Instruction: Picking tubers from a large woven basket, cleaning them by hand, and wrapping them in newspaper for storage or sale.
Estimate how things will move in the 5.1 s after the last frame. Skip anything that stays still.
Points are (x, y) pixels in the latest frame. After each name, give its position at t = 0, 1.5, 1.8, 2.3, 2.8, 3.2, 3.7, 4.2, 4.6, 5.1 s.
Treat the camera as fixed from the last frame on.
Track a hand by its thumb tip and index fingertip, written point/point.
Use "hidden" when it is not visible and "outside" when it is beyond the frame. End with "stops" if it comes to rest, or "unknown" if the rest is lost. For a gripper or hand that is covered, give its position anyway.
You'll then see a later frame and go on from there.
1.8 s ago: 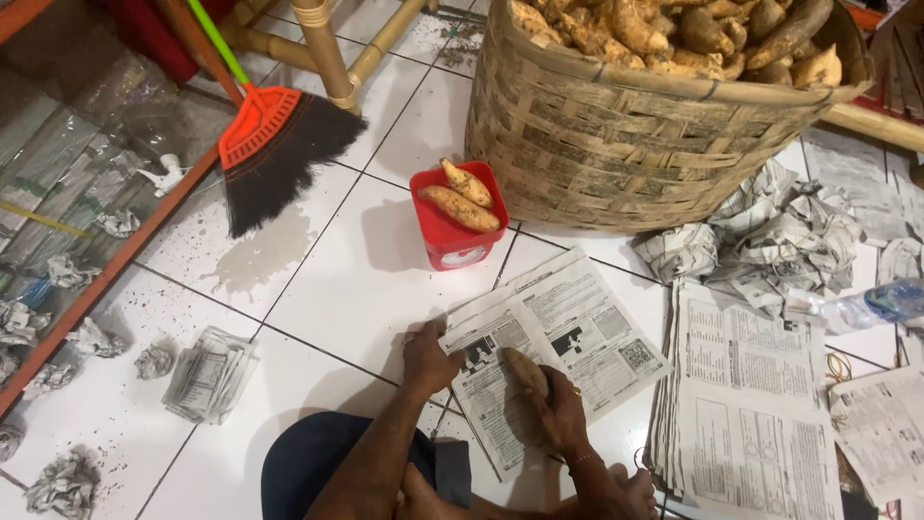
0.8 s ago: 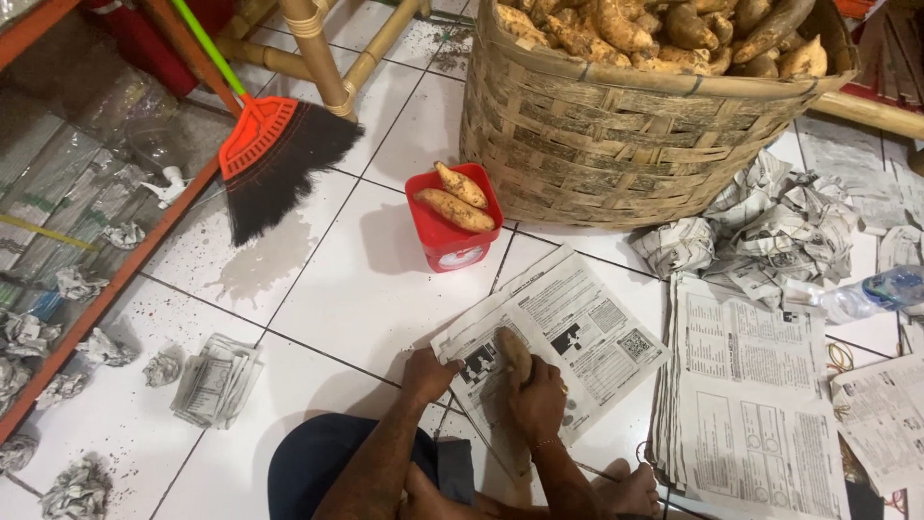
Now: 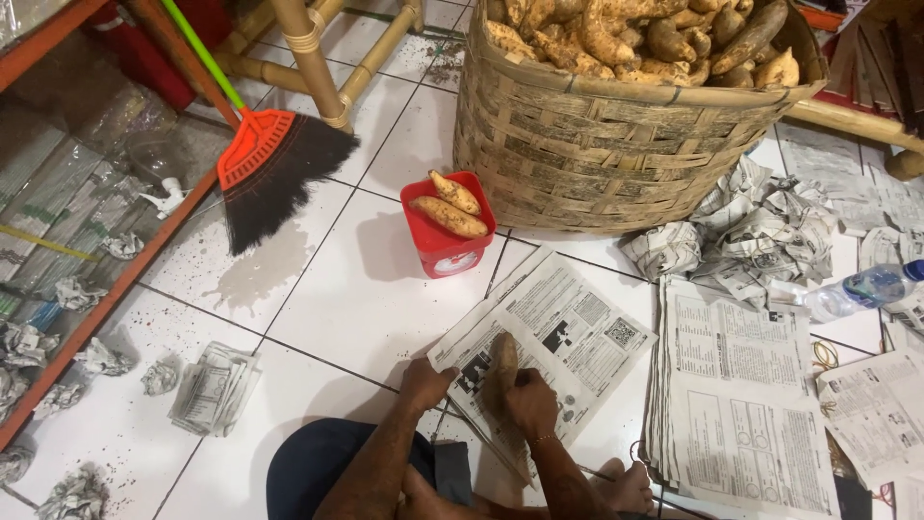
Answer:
dark brown tuber: (504, 365) (509, 370) (510, 369) (512, 368) (514, 370) (514, 368) (519, 342) (519, 346) (520, 358) (520, 358)
newspaper sheet with QR code: (539, 354) (549, 353) (567, 351) (546, 358) (543, 358) (548, 357) (546, 356) (548, 357) (547, 361) (529, 387)
left hand: (452, 373)/(442, 372) (472, 371)/(464, 372) (507, 381)/(509, 379) (446, 380)/(444, 371) (446, 352)/(442, 384) (451, 373)/(440, 359) (450, 371)/(440, 348) (449, 371)/(446, 346) (450, 372)/(447, 346) (454, 369)/(447, 353)
right hand: (503, 370)/(517, 379) (507, 379)/(526, 378) (517, 387)/(527, 378) (513, 377)/(529, 377) (511, 381)/(531, 375) (509, 380)/(529, 377) (518, 345)/(536, 351) (515, 348)/(535, 352) (516, 323)/(541, 323) (461, 232)/(473, 208)

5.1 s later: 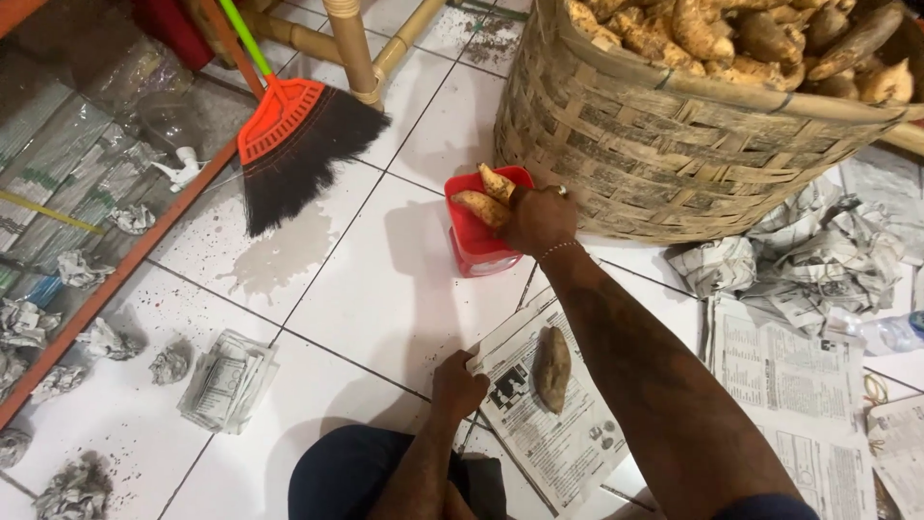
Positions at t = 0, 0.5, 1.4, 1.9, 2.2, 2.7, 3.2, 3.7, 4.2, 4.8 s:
long tan tuber: (485, 209) (494, 208) (588, 368) (590, 365) (588, 378) (588, 378) (588, 378) hidden hidden hidden
small tapered tan tuber: (498, 183) (498, 183) (498, 183) (498, 183) (498, 183) (489, 189) (537, 170) (582, 358) (578, 349) (582, 341)
newspaper sheet with QR code: (557, 400) (559, 405) (575, 383) (576, 380) (581, 379) (556, 412) (561, 408) (585, 382) (600, 372) (602, 369)
left hand: (480, 375)/(471, 356) (481, 377)/(472, 359) (479, 377)/(468, 363) (478, 375)/(470, 361) (481, 381)/(476, 357) (478, 382)/(469, 362) (480, 383)/(469, 364) (489, 378)/(485, 376) (571, 375)/(563, 364) (591, 388)/(582, 373)
right hand: (500, 231)/(514, 205) (497, 225)/(522, 206) (582, 378)/(589, 384) (573, 381)/(589, 377) (594, 339)/(614, 332) (501, 204)/(508, 193) (522, 198)/(543, 183) (571, 374)/(595, 373) (571, 371)/(582, 375) (584, 366)/(585, 367)

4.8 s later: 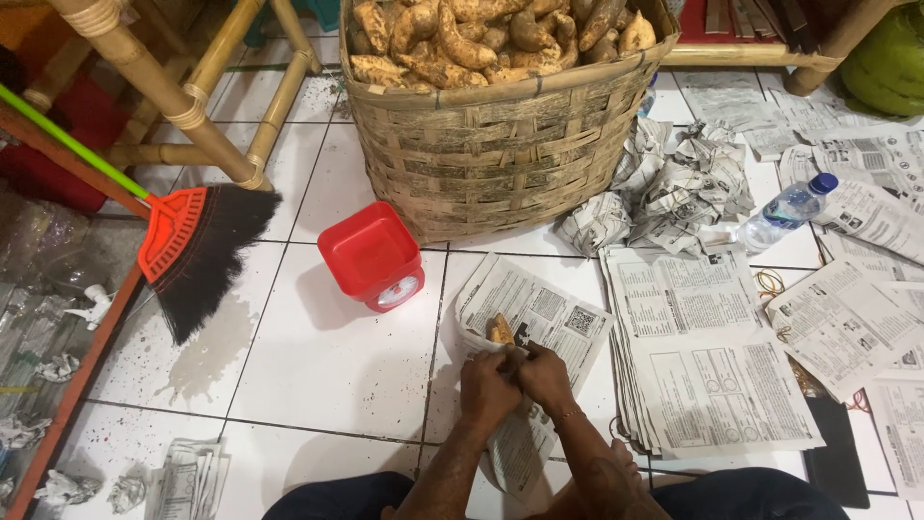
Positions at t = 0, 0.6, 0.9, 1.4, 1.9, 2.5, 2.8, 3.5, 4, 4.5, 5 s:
newspaper sheet with QR code: (527, 351) (525, 357) (534, 358) (527, 361) (528, 358) (538, 360) (524, 360) (505, 356) (524, 351) stops
left hand: (522, 372)/(511, 362) (514, 367)/(482, 327) (511, 361)/(464, 340) (522, 362)/(471, 362) (523, 358)/(466, 361) (523, 361)/(471, 362) (524, 359)/(470, 360) (516, 362)/(501, 369) (517, 362)/(494, 367) (513, 390)/(475, 356) (459, 386)/(476, 390)
right hand: (508, 354)/(515, 354) (521, 353)/(515, 361) (523, 369)/(526, 364) (533, 356)/(526, 363) (528, 362)/(525, 369) (567, 351)/(602, 355) (548, 355)/(554, 356) (527, 362)/(527, 361) (533, 366)/(534, 366) (537, 355)/(529, 352) (495, 368)/(519, 366)

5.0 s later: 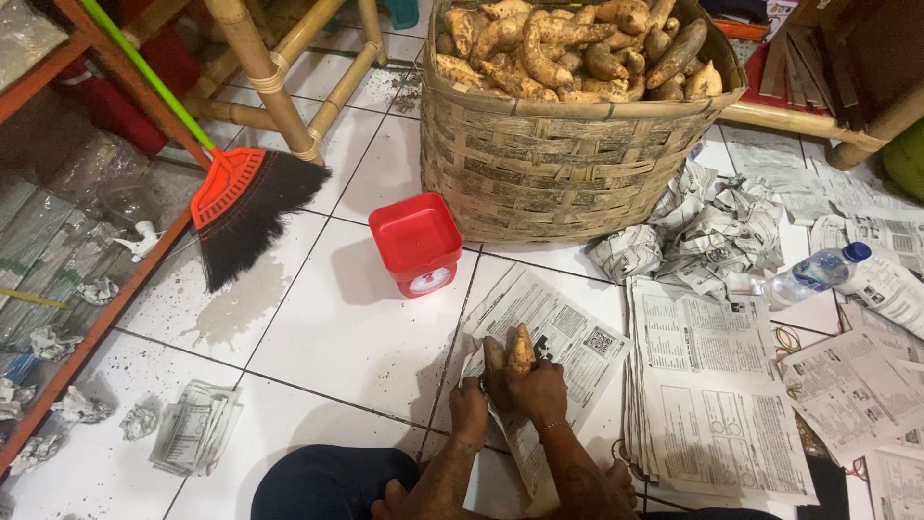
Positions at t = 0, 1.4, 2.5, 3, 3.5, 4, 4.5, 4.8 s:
dark brown tuber: (495, 370) (485, 361) (550, 375) (543, 366) (543, 370) (544, 374) (527, 367) hidden
small tapered tan tuber: (521, 351) (524, 340) (570, 348) (561, 344) (567, 359) (574, 379) (539, 350) (530, 350)
left hand: (470, 382)/(485, 389) (451, 382)/(473, 389) (461, 383)/(481, 395) (488, 379)/(502, 385) (551, 398)/(549, 365) (567, 423)/(521, 349) (512, 381)/(498, 353) (516, 385)/(514, 356)
right hand: (509, 370)/(532, 374) (485, 341)/(516, 335) (552, 360)/(575, 370) (554, 354)/(567, 354) (562, 361)/(562, 360) (572, 337)/(560, 363) (528, 342)/(545, 349) (523, 354)/(537, 353)

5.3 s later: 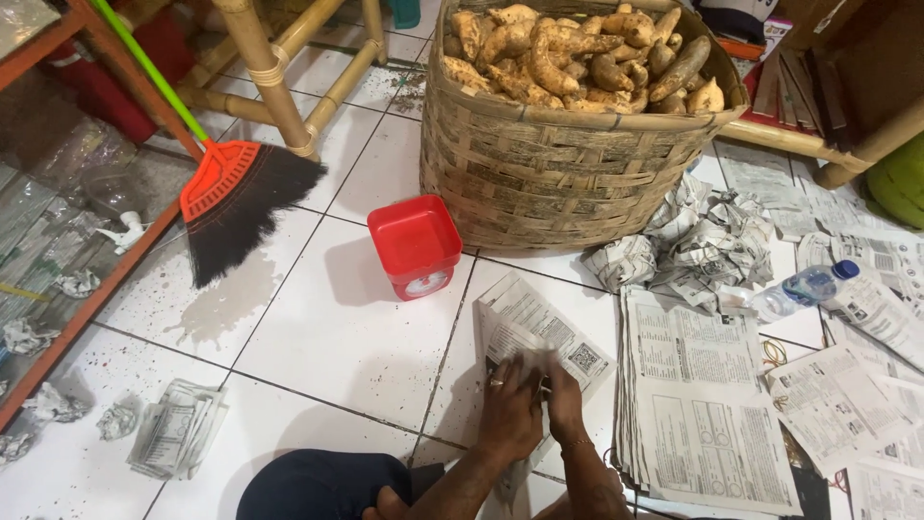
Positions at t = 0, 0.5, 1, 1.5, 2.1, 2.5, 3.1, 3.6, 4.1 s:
newspaper sheet with QR code: (534, 358) (535, 362) (537, 365) (539, 373) (534, 373) (534, 366) (521, 373) (514, 375) (511, 375)
left hand: (539, 400)/(537, 367) (532, 388)/(530, 374) (532, 388)/(528, 376) (539, 397)/(530, 367) (535, 393)/(524, 367) (533, 391)/(522, 368) (518, 380)/(516, 361) (521, 392)/(518, 373) (515, 379)/(505, 371)
right hand: (554, 357)/(535, 379) (548, 381)/(550, 398) (528, 444)/(523, 449) (586, 395)/(593, 404) (578, 366)/(589, 375) (566, 362)/(576, 377) (543, 366)/(551, 372) (530, 364)/(532, 370) (527, 354)/(520, 354)

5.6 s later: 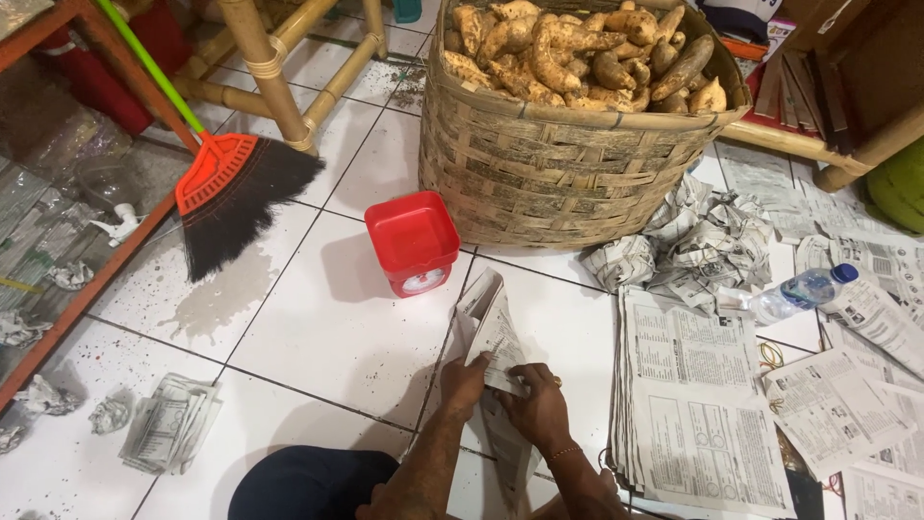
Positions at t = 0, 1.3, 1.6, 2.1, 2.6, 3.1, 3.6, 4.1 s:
newspaper sheet with QR code: (498, 368) (502, 381) (503, 380) (503, 380) (497, 378) (500, 377) (516, 363) (516, 362)
left hand: (486, 355)/(478, 365) (492, 361)/(478, 375) (482, 362)/(474, 373) (507, 358)/(508, 359) (512, 366)/(504, 371) (500, 359)/(499, 367) (510, 381)/(505, 369) (514, 389)/(506, 370)
right hand: (500, 397)/(511, 376) (505, 380)/(513, 373) (498, 377)/(528, 363) (504, 369)/(531, 360) (513, 383)/(520, 371) (516, 378)/(523, 379) (515, 408)/(526, 405) (535, 336)/(540, 310)

